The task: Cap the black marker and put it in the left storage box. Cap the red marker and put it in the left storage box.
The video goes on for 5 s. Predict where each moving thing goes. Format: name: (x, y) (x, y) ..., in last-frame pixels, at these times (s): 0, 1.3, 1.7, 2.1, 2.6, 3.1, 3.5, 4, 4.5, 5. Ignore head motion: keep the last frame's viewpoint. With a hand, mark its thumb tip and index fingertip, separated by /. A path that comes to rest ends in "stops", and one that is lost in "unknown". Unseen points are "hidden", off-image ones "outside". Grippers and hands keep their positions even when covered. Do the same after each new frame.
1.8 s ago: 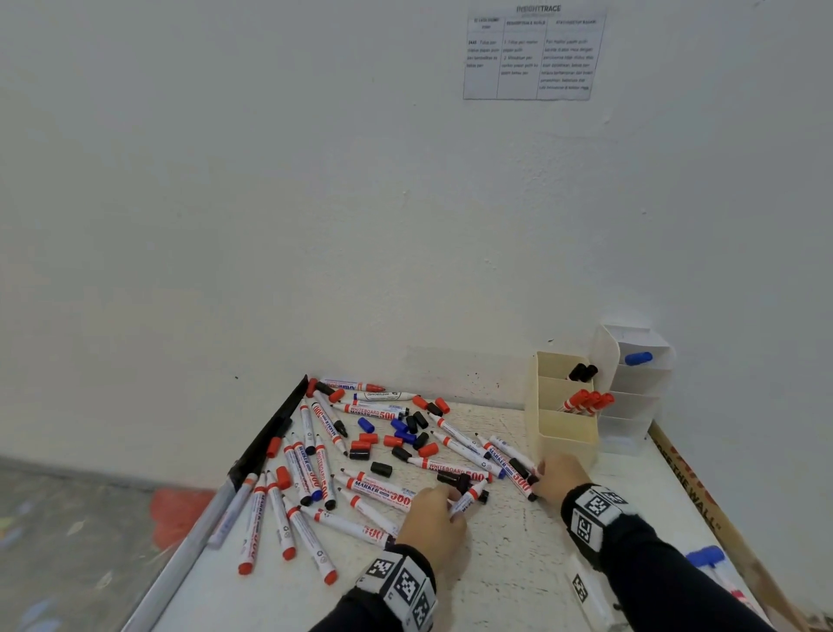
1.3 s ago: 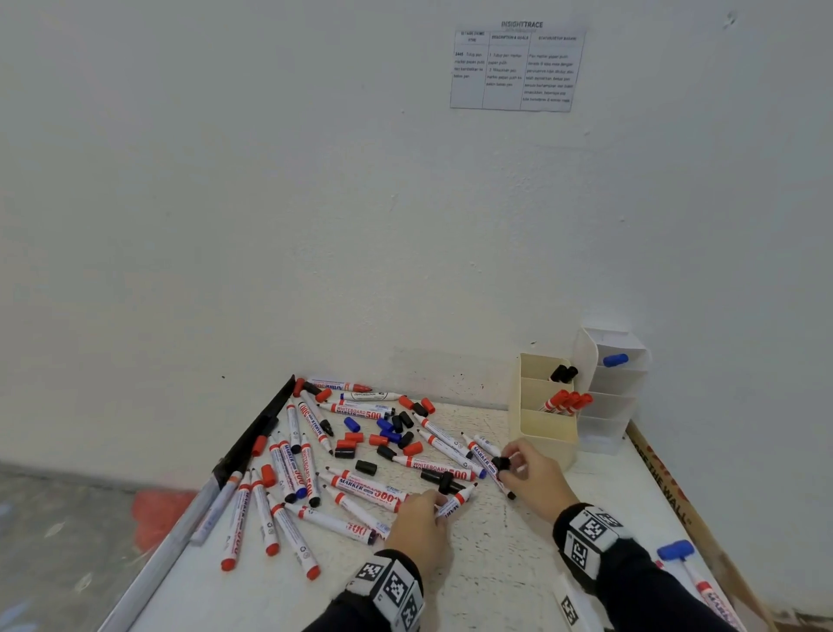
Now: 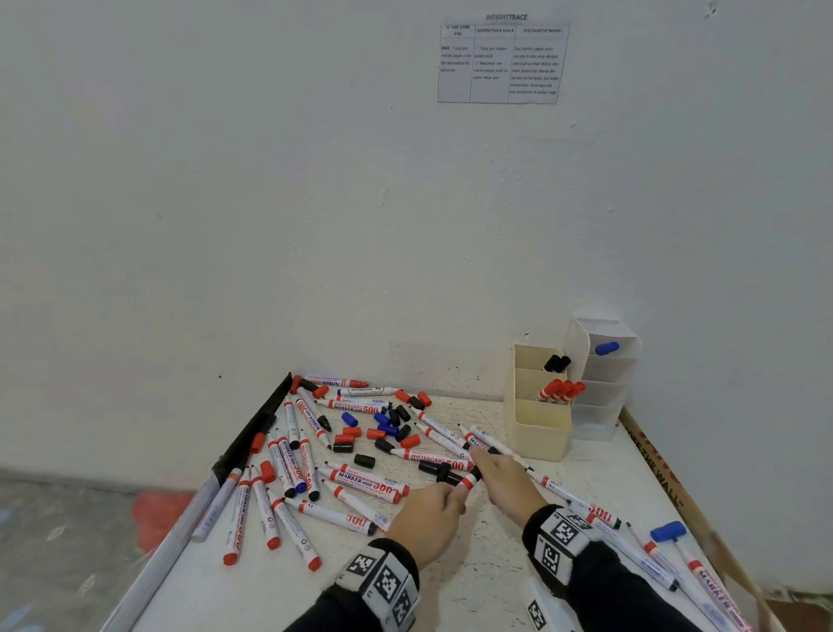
white marker with black tip: (462, 487) (533, 359) hidden hidden hidden hidden hidden hidden hidden hidden
black marker cap: (476, 473) (540, 350) (540, 356) stops
white marker with red tip: (429, 457) (429, 457) (437, 438) (353, 381) (332, 435) (364, 454) (365, 463) (375, 479) (352, 475) (406, 438)
red marker cap: hidden hidden hidden hidden hidden (391, 428) (393, 441) (393, 465) (366, 456) (434, 412)
left hand: (469, 478)/(466, 509) (401, 450)/(406, 433) (414, 420)/(419, 416) (340, 344)/(343, 338) (334, 450)/(341, 409) (357, 460)/(370, 436) (356, 469)/(368, 443) (379, 484)/(381, 473) (355, 462)/(361, 494) (272, 497)/(254, 494)
right hand: (470, 443)/(485, 476) (543, 351)/(540, 346) (508, 370)/(507, 366) (417, 441)/(400, 444) (411, 442)/(395, 441) (390, 435)/(383, 429) (396, 442)/(386, 436) (386, 433)/(404, 467) (364, 422)/(379, 456) (437, 393)/(435, 410)

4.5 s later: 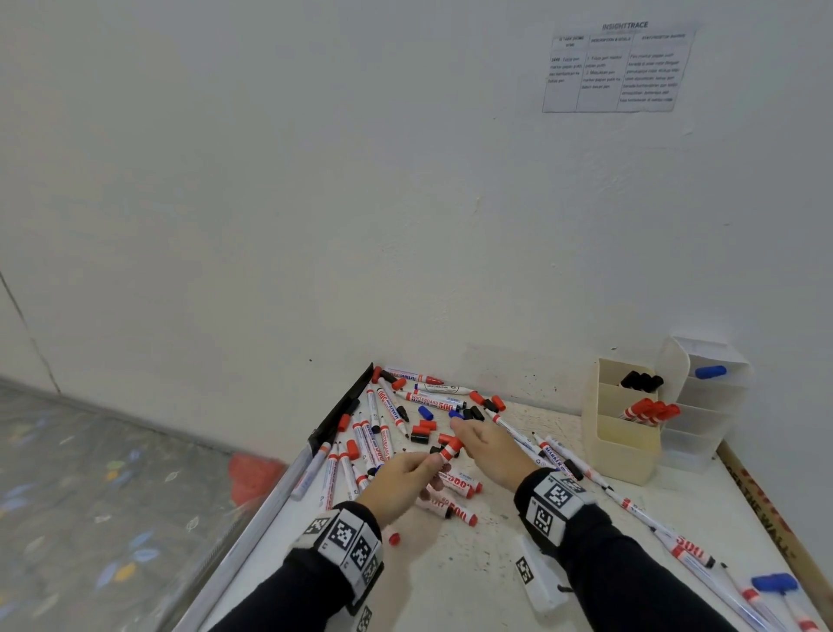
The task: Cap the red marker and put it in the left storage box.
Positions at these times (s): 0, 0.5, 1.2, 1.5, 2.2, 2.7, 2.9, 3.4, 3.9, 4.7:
white marker with red tip: (439, 461) (489, 436) (642, 403) (621, 410) hidden hidden hidden hidden hidden hidden
red marker cap: (452, 447) (517, 415) (662, 377) (634, 402) hidden hidden hidden hidden hidden hidden
white marker with red tip: hidden hidden (389, 442) (400, 448) (378, 440) (394, 440) (406, 445) (416, 454) (421, 460) (448, 445)
red marker cap: hidden hidden hidden hidden hidden (468, 396) (455, 400) (453, 418) (446, 443) (475, 413)
left hand: (441, 450)/(445, 481) (359, 472)/(343, 467) (404, 454)/(401, 465) (408, 468)/(403, 464) (381, 462)/(377, 457) (390, 464)/(387, 452) (395, 467)/(399, 455) (398, 471)/(406, 455) (403, 463)/(415, 456) (402, 433)/(405, 455)
right hand: (451, 415)/(464, 449) (521, 396)/(518, 413) (661, 380)/(657, 369) (639, 400)/(636, 390) (434, 441)/(431, 434) (461, 400)/(458, 387) (448, 404)/(447, 393) (455, 418)/(450, 409) (448, 423)/(448, 438) (475, 394)/(473, 412)

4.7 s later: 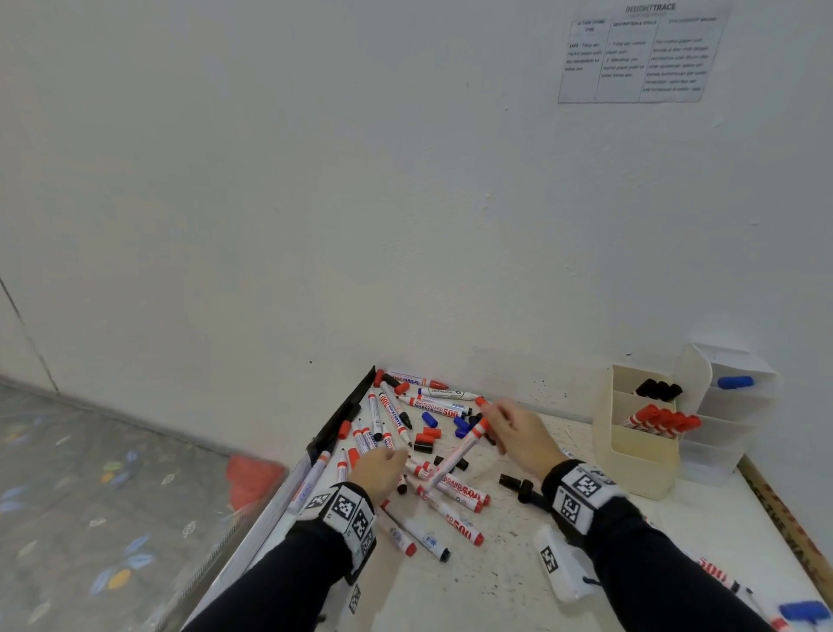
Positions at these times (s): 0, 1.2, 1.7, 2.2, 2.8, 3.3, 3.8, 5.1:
white marker with red tip: (453, 459) (630, 405) (619, 413) stops
red marker cap: (483, 425) (652, 385) (625, 402) stops
white marker with blue tip: hidden hidden (373, 413) (384, 416) (426, 438) (490, 480) (506, 500) (515, 506)
blue marker cap: hidden hidden hidden (459, 418) (492, 388) (535, 466) (550, 498) (538, 496)
left hand: (405, 444)/(407, 467) (391, 440)/(375, 452) (361, 429)/(354, 429) (372, 426)/(374, 433) (406, 449)/(409, 447) (470, 482)/(477, 471) (502, 501)/(507, 489) (513, 500)/(516, 532)
right hand: (483, 405)/(480, 423) (644, 384)/(647, 381) (518, 400)/(508, 393) (452, 429)/(451, 422) (488, 385)/(486, 378) (532, 473)/(522, 453) (542, 470)/(558, 513) (532, 471)/(543, 502)

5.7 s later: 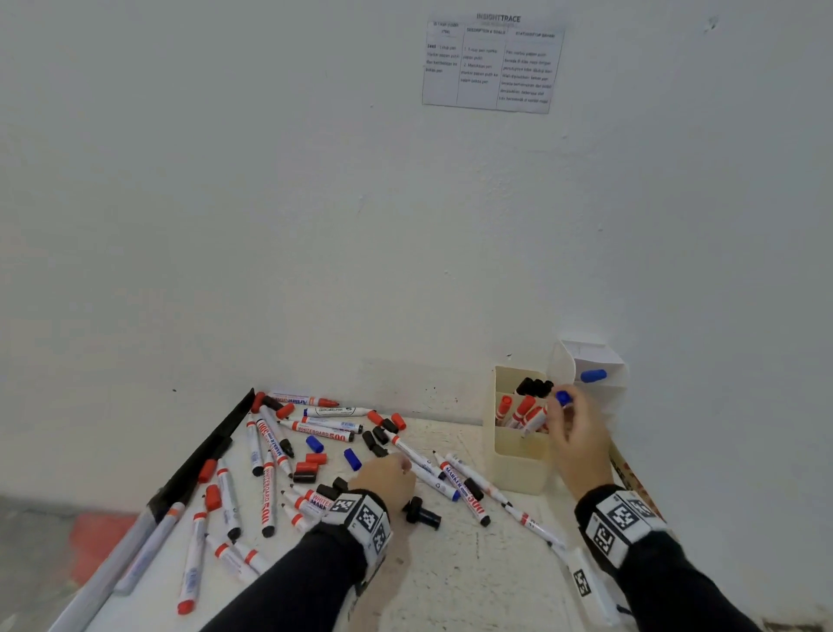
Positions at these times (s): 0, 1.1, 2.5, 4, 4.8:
white marker with blue tip: (536, 421) (495, 448) stops
blue marker cap: (564, 397) (490, 437) stops
white marker with blue tip: hidden (349, 397) (344, 491) (360, 501) (384, 483)
blue marker cap: hidden hidden (380, 460) (378, 487) (420, 456)
left hand: (406, 466)/(409, 460) (348, 405)/(344, 394) (329, 496)/(338, 474) (337, 493)/(351, 496) (315, 500)/(293, 481)
right hand: (550, 399)/(548, 392) (386, 450)/(377, 452) (378, 467)/(363, 453) (382, 457)/(387, 495) (423, 436)/(420, 454)

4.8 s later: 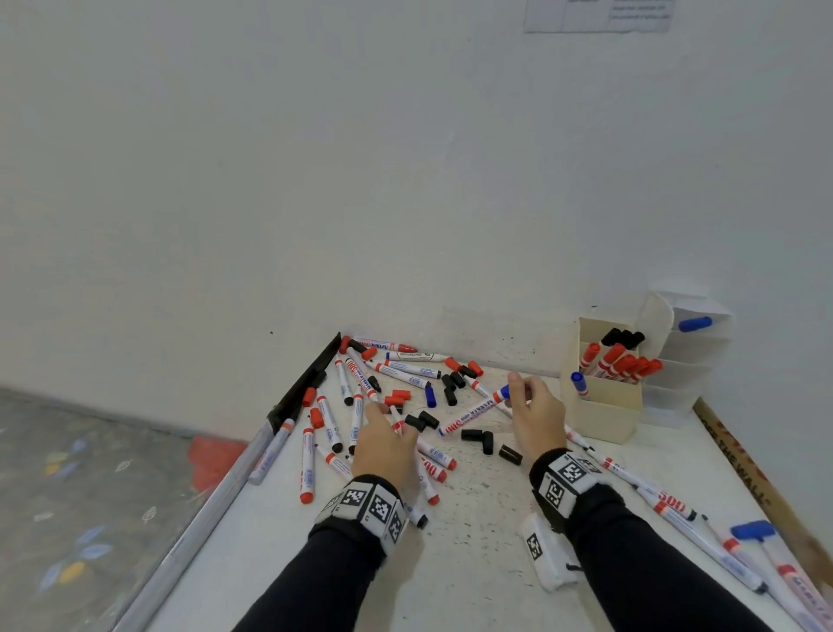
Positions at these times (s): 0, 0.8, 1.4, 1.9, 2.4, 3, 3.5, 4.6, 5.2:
white marker with blue tip: (470, 416) (607, 381) (595, 393) (595, 393) (595, 393) (595, 393) (595, 393) (595, 393) hidden
blue marker cap: (508, 391) (627, 359) (602, 382) stops
white marker with red tip: hidden (409, 426) (395, 417) (381, 411) (380, 402) (404, 404) (424, 417) (595, 354) hidden
red marker cap: hidden hidden hidden hidden hidden (419, 368) (441, 394) (617, 323) hidden
white marker with red tip: hidden hidden hidden hidden hidden hidden hidden (411, 429) (395, 407)
left hand: (409, 423)/(387, 406) (403, 409)/(390, 401) (388, 400)/(374, 394) (387, 406)/(370, 394) (382, 402)/(374, 392) (401, 406)/(397, 396) (435, 413)/(431, 407) (442, 447)/(439, 447) (406, 423)/(385, 395)
right hand: (511, 372)/(507, 391) (623, 357)/(620, 347) (509, 407)/(503, 406) (486, 413)/(478, 409) (397, 404)/(375, 400) (420, 361)/(412, 353) (434, 365)/(450, 394) (615, 321)/(613, 316) (570, 338)/(566, 332)

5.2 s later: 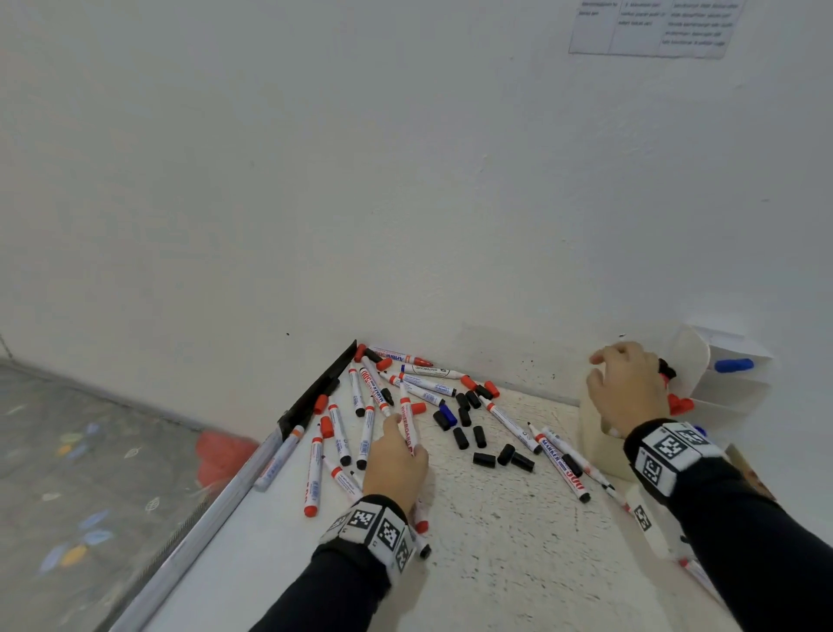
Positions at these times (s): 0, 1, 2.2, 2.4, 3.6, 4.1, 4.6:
white marker with red tip: (409, 424) (396, 413) (444, 425) (445, 433) (632, 365) (617, 388) hidden
red marker cap: (418, 408) (417, 406) (469, 401) (467, 409) (665, 345) hidden hidden
left hand: (418, 442)/(399, 410) (404, 434)/(385, 404) (446, 438)/(441, 410) (446, 435)/(450, 422) (424, 446)/(418, 427) (431, 442)/(411, 414) (421, 435)/(405, 407)
right hand: (598, 369)/(595, 362) (422, 406)/(413, 404) (468, 380)/(466, 400) (461, 380)/(478, 416) (670, 365)/(664, 334) (642, 364)/(639, 368) (531, 397)/(522, 395)

